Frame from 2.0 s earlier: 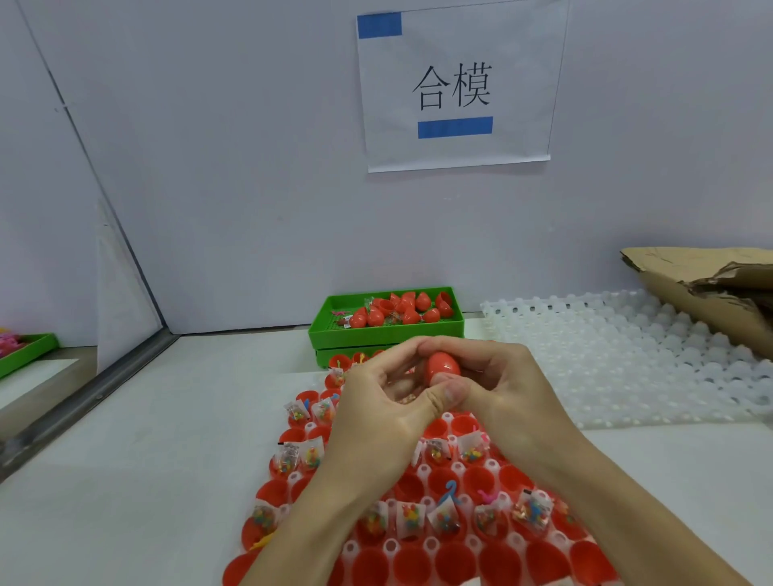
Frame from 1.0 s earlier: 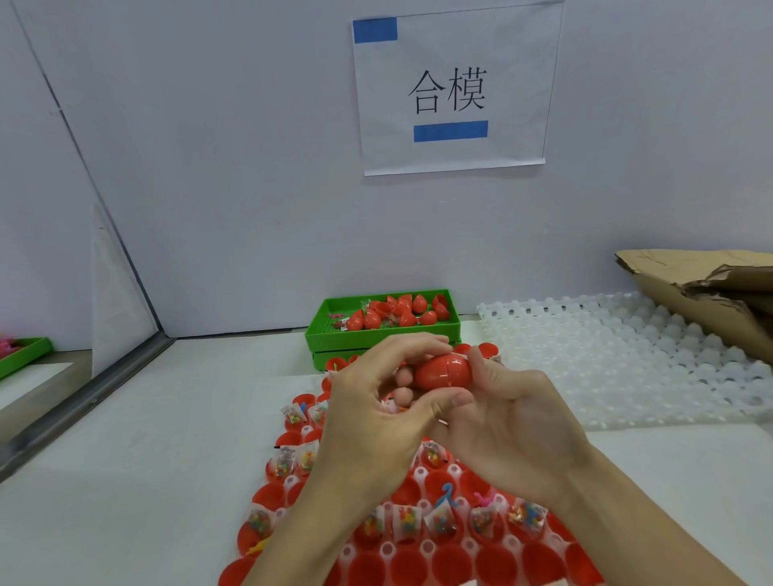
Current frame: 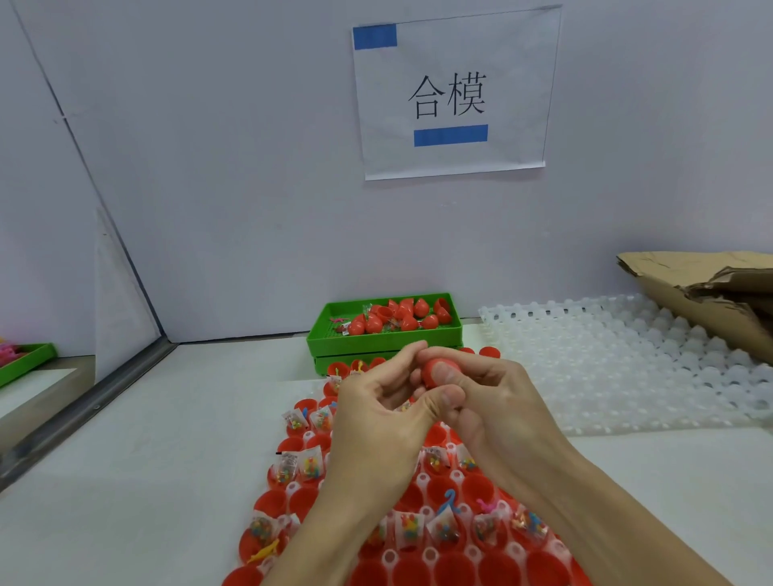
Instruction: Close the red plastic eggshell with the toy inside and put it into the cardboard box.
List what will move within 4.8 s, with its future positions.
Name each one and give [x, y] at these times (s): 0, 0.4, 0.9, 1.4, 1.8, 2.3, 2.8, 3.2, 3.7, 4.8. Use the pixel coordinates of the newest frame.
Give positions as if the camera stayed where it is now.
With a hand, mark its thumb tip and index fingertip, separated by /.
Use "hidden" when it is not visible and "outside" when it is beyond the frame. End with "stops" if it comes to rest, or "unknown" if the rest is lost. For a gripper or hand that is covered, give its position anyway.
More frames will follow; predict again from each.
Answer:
red plastic egg: [440, 372] [454, 363] [435, 373] [438, 373] [432, 375] [431, 382] [439, 371] [382, 345] [418, 374] [415, 375]
left hand: [462, 401]/[429, 336] [465, 399]/[434, 324] [453, 388]/[441, 360] [458, 405]/[439, 345] [425, 383]/[442, 354] [453, 405]/[438, 356] [443, 385]/[444, 360] [382, 348]/[406, 352] [443, 393]/[416, 378] [410, 387]/[423, 346]
right hand: [436, 376]/[413, 362] [465, 329]/[407, 347] [453, 335]/[401, 372] [423, 386]/[411, 356] [434, 370]/[401, 368] [422, 378]/[399, 372] [449, 332]/[401, 388] [467, 333]/[425, 371] [419, 373]/[425, 359] [428, 371]/[412, 368]

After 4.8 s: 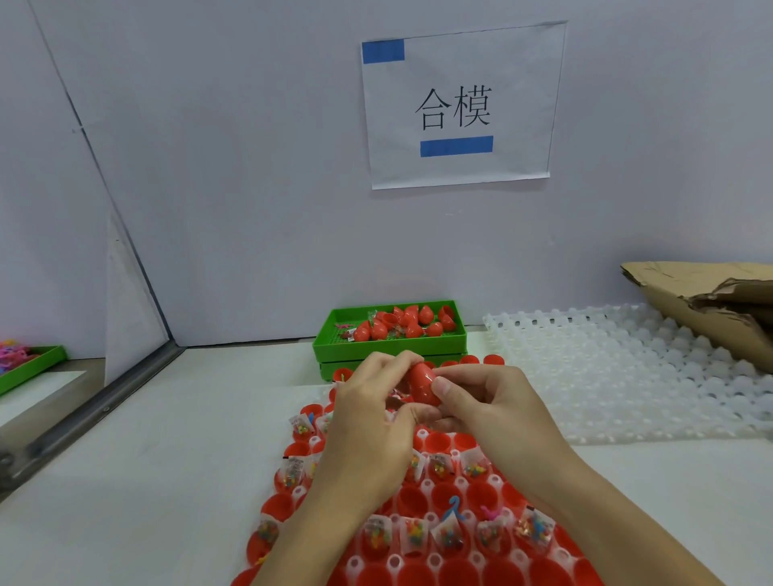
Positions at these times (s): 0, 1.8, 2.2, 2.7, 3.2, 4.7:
red plastic egg: [423, 383] [698, 267] outside hidden hidden hidden
red eggshell half with toy inside: hidden [339, 390] [339, 390] [339, 390] hidden [472, 402]
left hand: [415, 394]/[429, 354] [440, 400]/[442, 361] [408, 392]/[422, 380] [312, 373]/[323, 366] [308, 390]/[314, 390] [449, 391]/[471, 397]
right hand: [433, 379]/[418, 375] [629, 303]/[621, 289] [530, 357]/[504, 350] [556, 377]/[531, 358] [573, 378]/[545, 364] [479, 417]/[474, 367]

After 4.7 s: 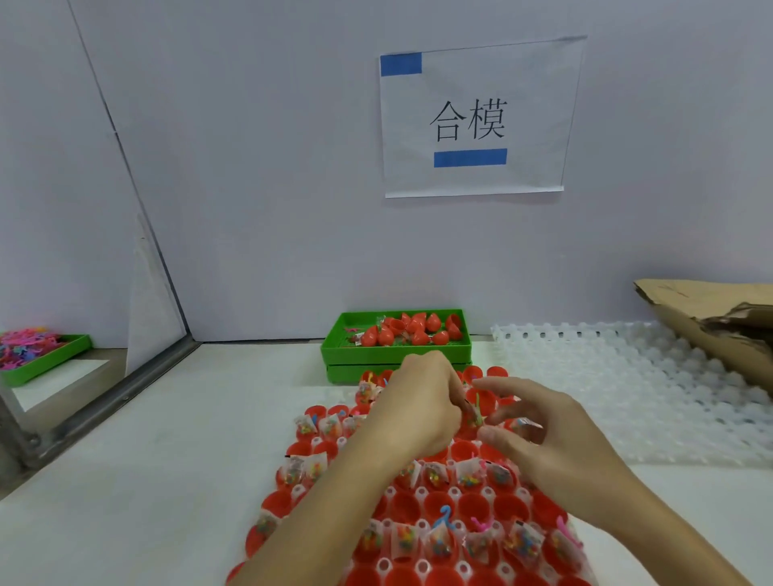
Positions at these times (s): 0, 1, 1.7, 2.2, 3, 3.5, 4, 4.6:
red eggshell half with toy inside: [470, 414] [462, 427] [461, 434] [472, 429] [469, 431] [475, 438] [476, 439] [480, 422]
left hand: [447, 402]/[469, 409] [472, 444]/[473, 412] [474, 450]/[478, 416] [484, 448]/[485, 422] [486, 446]/[475, 415] [492, 463]/[484, 418] [494, 461]/[484, 429] [493, 448]/[472, 431]
right hand: [475, 429]/[472, 380] [485, 426]/[472, 396] [470, 445]/[463, 442] [465, 438]/[467, 417] [488, 431]/[481, 423] [483, 432]/[476, 425] [482, 430]/[475, 424] [510, 389]/[492, 376]

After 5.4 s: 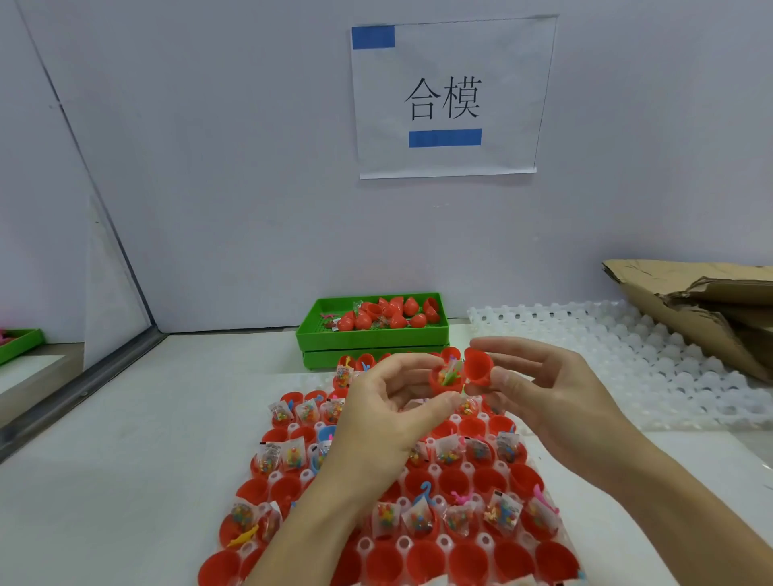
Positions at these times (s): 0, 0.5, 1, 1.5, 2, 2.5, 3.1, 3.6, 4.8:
red eggshell cap half: [478, 367] [477, 362] [467, 376] stops
left hand: [464, 402]/[449, 365] [457, 389]/[445, 367] [465, 399]/[455, 367] [444, 383]/[444, 382] [446, 385]/[458, 380] [446, 384]/[459, 357] [450, 379]/[449, 361] [450, 388]/[443, 369] [453, 392]/[453, 370]
right hand: [486, 371]/[472, 346] [484, 379]/[473, 343] [468, 393]/[451, 360] [458, 399]/[445, 361] [461, 398]/[446, 362] [461, 393]/[452, 354] [456, 395]/[450, 353] [456, 396]/[452, 356] [457, 384]/[458, 355]

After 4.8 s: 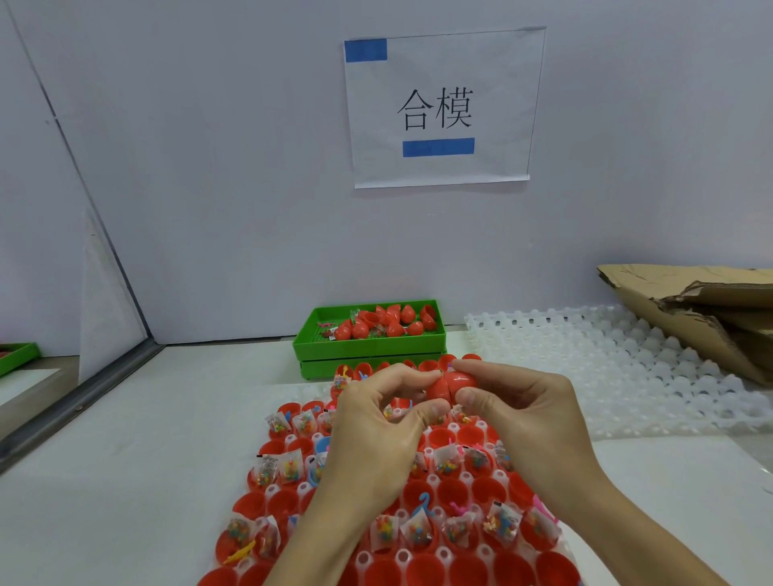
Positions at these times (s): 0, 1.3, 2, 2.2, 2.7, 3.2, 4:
red eggshell half with toy inside: [440, 389] [436, 400] [441, 402] [442, 406] [451, 401] [459, 396] [451, 395]
red eggshell cap half: [460, 385] [453, 398] [453, 400] [451, 401] [456, 394] [460, 383] [460, 384]
left hand: [450, 401]/[449, 379] [441, 409]/[449, 396] [453, 411]/[456, 382] [461, 417]/[468, 370] [482, 411]/[475, 378] [477, 412]/[447, 350] [458, 403]/[461, 379]
right hand: [453, 393]/[454, 364] [452, 410]/[441, 381] [427, 414]/[422, 373] [444, 389]/[418, 384] [445, 400]/[425, 391] [447, 404]/[434, 363] [469, 363]/[431, 399]

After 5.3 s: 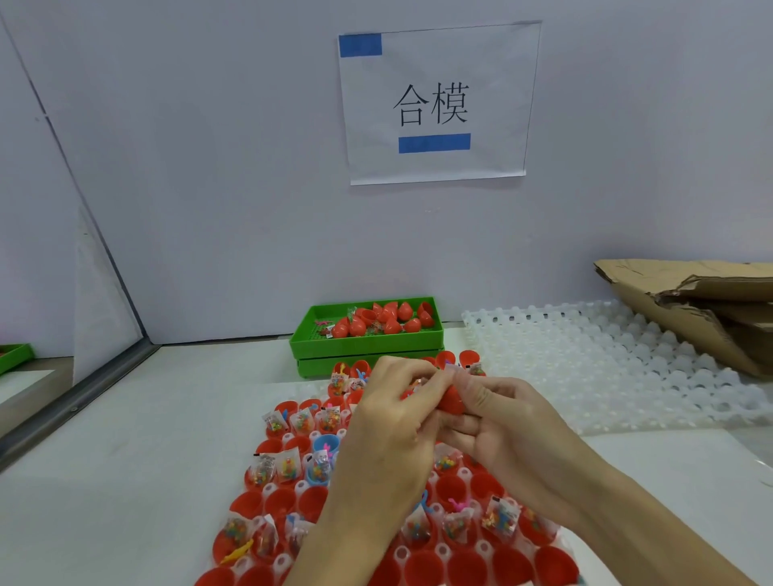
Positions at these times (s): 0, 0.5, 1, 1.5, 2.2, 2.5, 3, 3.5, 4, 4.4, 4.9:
red eggshell half with toy inside: [449, 402] [436, 383] [442, 372] [447, 376] [439, 388] [452, 387] [451, 392] [443, 396] [444, 399] [434, 386] [434, 387]
red eggshell cap half: [454, 396] [441, 376] [422, 365] [427, 370] [444, 374] [450, 375] [449, 379] [464, 394] [463, 399] [453, 386] [455, 387]
left hand: [427, 401]/[441, 363] [438, 390]/[456, 357] [441, 377]/[447, 347] [448, 388]/[455, 354] [433, 401]/[445, 357] [473, 392]/[453, 347] [469, 401]/[452, 352] [450, 406]/[463, 371] [452, 409]/[454, 360] [449, 403]/[456, 365] [455, 405]/[447, 361]
right hand: [448, 369]/[415, 386] [450, 382]/[424, 380] [452, 384]/[431, 369] [452, 391]/[443, 385] [441, 383]/[420, 374] [440, 388]/[425, 369] [438, 394]/[423, 373] [462, 377]/[424, 395] [458, 377]/[422, 393] [456, 388]/[436, 378] [453, 381]/[446, 377]

